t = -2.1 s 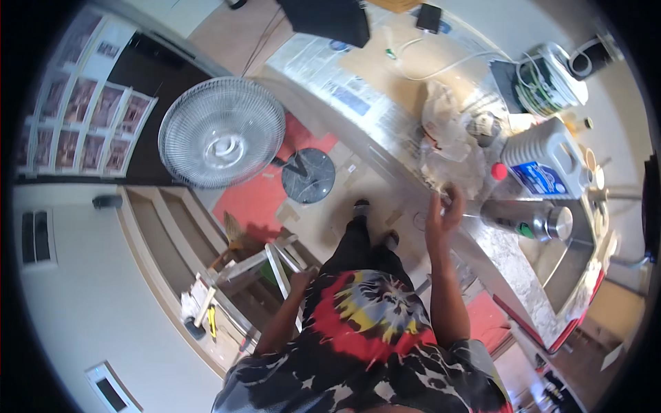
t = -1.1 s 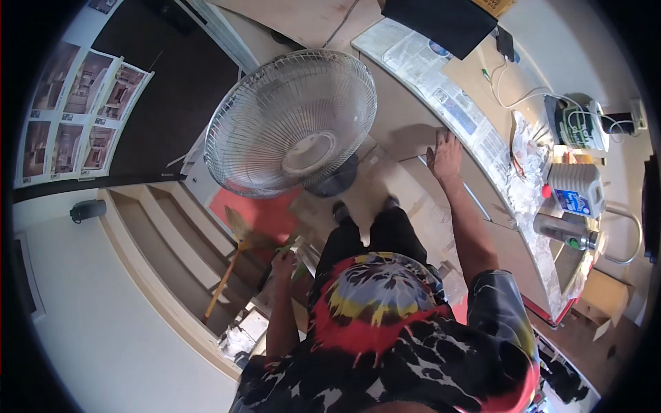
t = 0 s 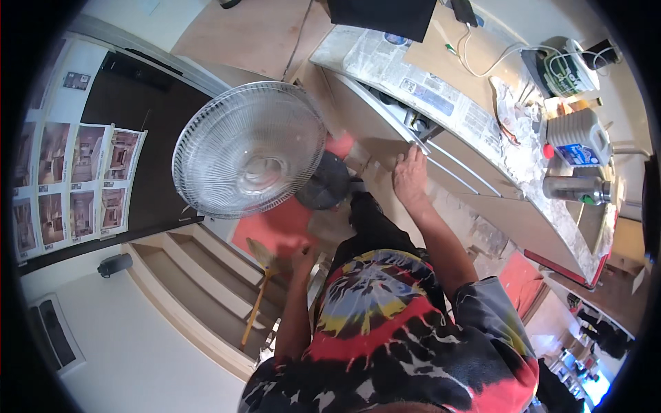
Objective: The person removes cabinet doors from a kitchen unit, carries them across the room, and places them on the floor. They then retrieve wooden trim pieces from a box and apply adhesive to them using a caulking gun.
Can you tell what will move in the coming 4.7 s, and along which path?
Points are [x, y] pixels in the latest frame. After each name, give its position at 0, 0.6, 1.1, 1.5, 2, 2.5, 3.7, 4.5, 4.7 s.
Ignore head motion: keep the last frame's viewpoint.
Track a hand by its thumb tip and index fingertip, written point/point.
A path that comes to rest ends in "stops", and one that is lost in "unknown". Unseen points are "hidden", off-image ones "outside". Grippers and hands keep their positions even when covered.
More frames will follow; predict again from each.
cabinet door with metal edge and hinges: [364, 119] [347, 123] [346, 144] [337, 140] [324, 147] [306, 153] [301, 156] stops
left hand: [318, 252]/[316, 249] [363, 208]/[352, 194] [363, 183]/[357, 186] [352, 194]/[344, 194] [341, 194]/[324, 201] [324, 201]/[310, 218] [344, 185]/[338, 191] [338, 194]/[324, 203] [336, 190]/[334, 193]
right hand: [398, 164]/[404, 155] [359, 207]/[361, 189] [387, 255]/[367, 243] [377, 161]/[378, 162] [357, 140]/[356, 135] [361, 127]/[359, 122] [350, 112]/[351, 110] [353, 113]/[354, 114] [357, 124]/[357, 123]

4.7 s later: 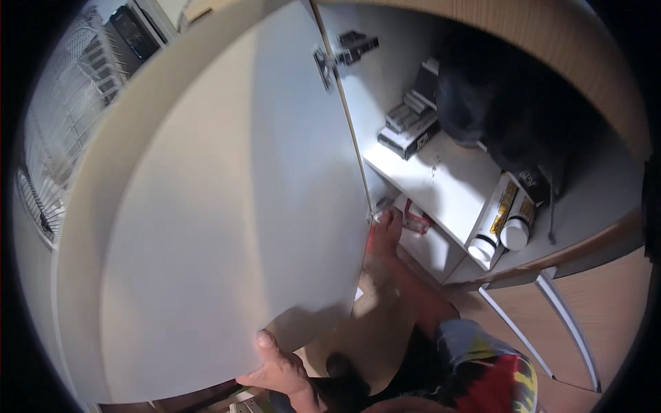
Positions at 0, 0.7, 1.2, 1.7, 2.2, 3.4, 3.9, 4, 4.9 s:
cabinet door with metal edge and hinges: [227, 217] [251, 217] [259, 218] [267, 229] [224, 211] [238, 214] [237, 240] [230, 262] [313, 351]
left hand: [250, 333]/[254, 335] [272, 317]/[266, 314] [260, 320]/[236, 310] [267, 339]/[241, 321] [222, 352]/[206, 339] [194, 355]/[192, 348] [214, 368]/[207, 359] [226, 381]/[218, 370] outside/[289, 405]
right hand: [385, 213]/[387, 212] [371, 37]/[362, 51] [376, 52]/[373, 58] [380, 92]/[379, 100] [385, 204]/[393, 197] [387, 213]/[390, 213] [392, 250]/[394, 250] [394, 266]/[393, 266] [371, 290]/[364, 218]

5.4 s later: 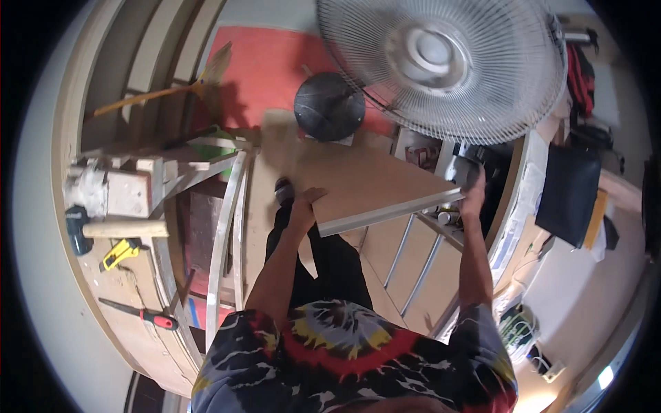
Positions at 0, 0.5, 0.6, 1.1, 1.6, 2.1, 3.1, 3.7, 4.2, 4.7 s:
cabinet door with metal edge and hinges: [367, 188] [326, 180] [327, 180] [310, 218] [267, 357] [246, 411] outside outside outside outside
left hand: [324, 204]/[326, 192] [290, 232]/[284, 226] [269, 254]/[260, 249] [323, 299]/[323, 298] [293, 327]/[296, 319] [263, 362]/[257, 350] outside outside outside outside
right hand: [466, 180]/[473, 167] [388, 187]/[379, 165] [388, 181]/[375, 165] [352, 204]/[343, 191] [290, 379]/[281, 374] outside outside [217, 402]/[218, 399] [209, 400]/[206, 395] outside

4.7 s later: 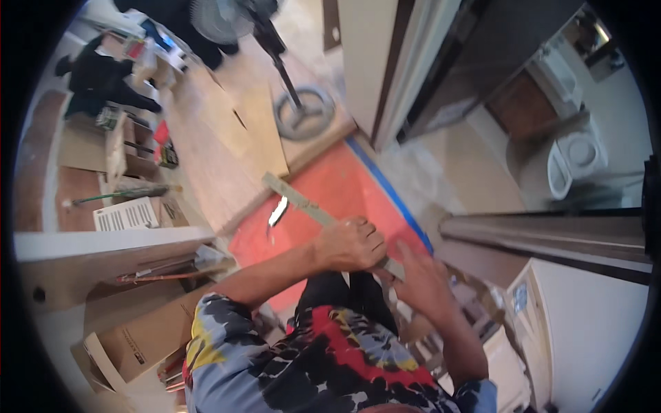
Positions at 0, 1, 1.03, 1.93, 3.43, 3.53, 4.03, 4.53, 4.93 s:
cabinet door with metal edge and hinges: [325, 220] [390, 242] [388, 242] [390, 234] [387, 147] [391, 141] [389, 133] [379, 121] [379, 121]
left hand: [384, 269]/[370, 250] [377, 207]/[383, 200] [371, 198]/[376, 192] [364, 207]/[377, 184] [350, 292]/[345, 291] [365, 288]/[361, 289] [354, 267]/[351, 270] [377, 292]/[375, 293] [344, 346]/[345, 344]
right hand: [401, 281]/[405, 258] [409, 271]/[415, 263] [408, 272]/[414, 264] [405, 255]/[412, 247] [410, 135]/[412, 127] [415, 127]/[415, 120] [413, 113]/[419, 105] [385, 129]/[389, 124] [304, 230]/[307, 226]

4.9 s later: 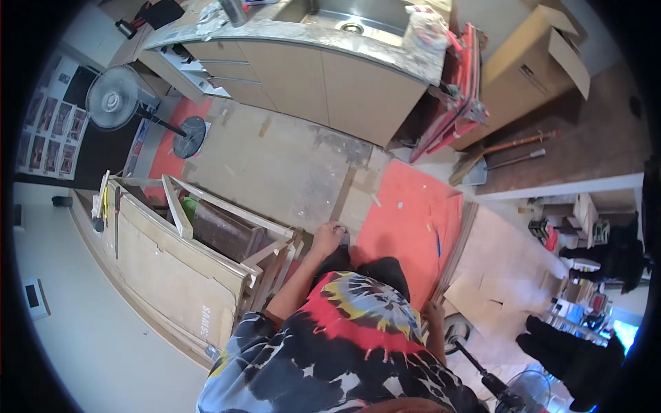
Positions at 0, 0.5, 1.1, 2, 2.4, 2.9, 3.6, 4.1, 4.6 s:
cabinet door with metal edge and hinges: [289, 81] [289, 81] [289, 81] [289, 81] [289, 81] [289, 81] [289, 81] [261, 72] [238, 79]
paint-stained cardboard sheet: [336, 184] [336, 184] [336, 184] [331, 252] [310, 252] [319, 246] hidden hidden hidden
left hand: [342, 229]/[339, 226] [304, 222]/[305, 225] [369, 239]/[354, 252] [398, 233]/[389, 243] [405, 236]/[394, 244] [380, 222]/[371, 225] [298, 140]/[299, 143] [268, 83]/[263, 85] [221, 108]/[217, 111]
right hand: [427, 303]/[425, 305] [386, 173]/[388, 170] [337, 189]/[329, 185] [347, 249]/[343, 251] [343, 245]/[339, 245] [371, 150]/[373, 150] [310, 76]/[310, 66] [263, 115]/[269, 110] [277, 117]/[279, 118]

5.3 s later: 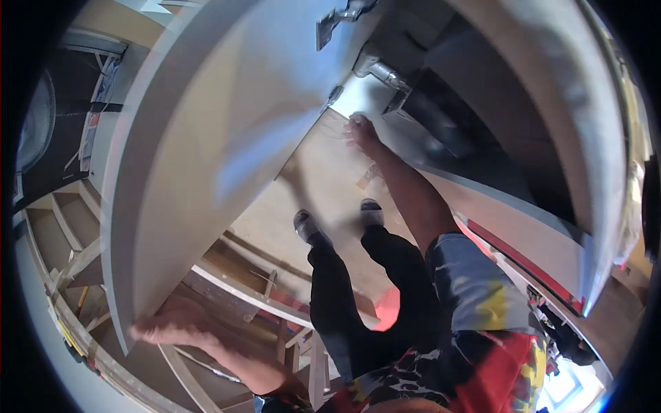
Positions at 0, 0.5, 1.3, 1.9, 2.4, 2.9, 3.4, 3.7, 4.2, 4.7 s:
cabinet door with metal edge and hinges: [212, 134] [215, 134] [195, 128] [287, 136] [291, 147] [315, 235] [355, 327] [402, 329] [508, 305] [557, 329]
left hand: [125, 315]/[116, 292] [164, 273]/[146, 251] [180, 288]/[156, 257] [227, 282]/[204, 244] [212, 270]/[194, 244] [200, 312]/[204, 307] outside outside unknown
right hand: [349, 120]/[348, 118] [335, 92]/[339, 83] [338, 86]/[352, 78] [406, 24]/[412, 10] [424, 9]/[434, 3] [441, 100]/[427, 113] [559, 261]/[545, 276] [547, 333]/[542, 338] [504, 411]/[513, 391] outside

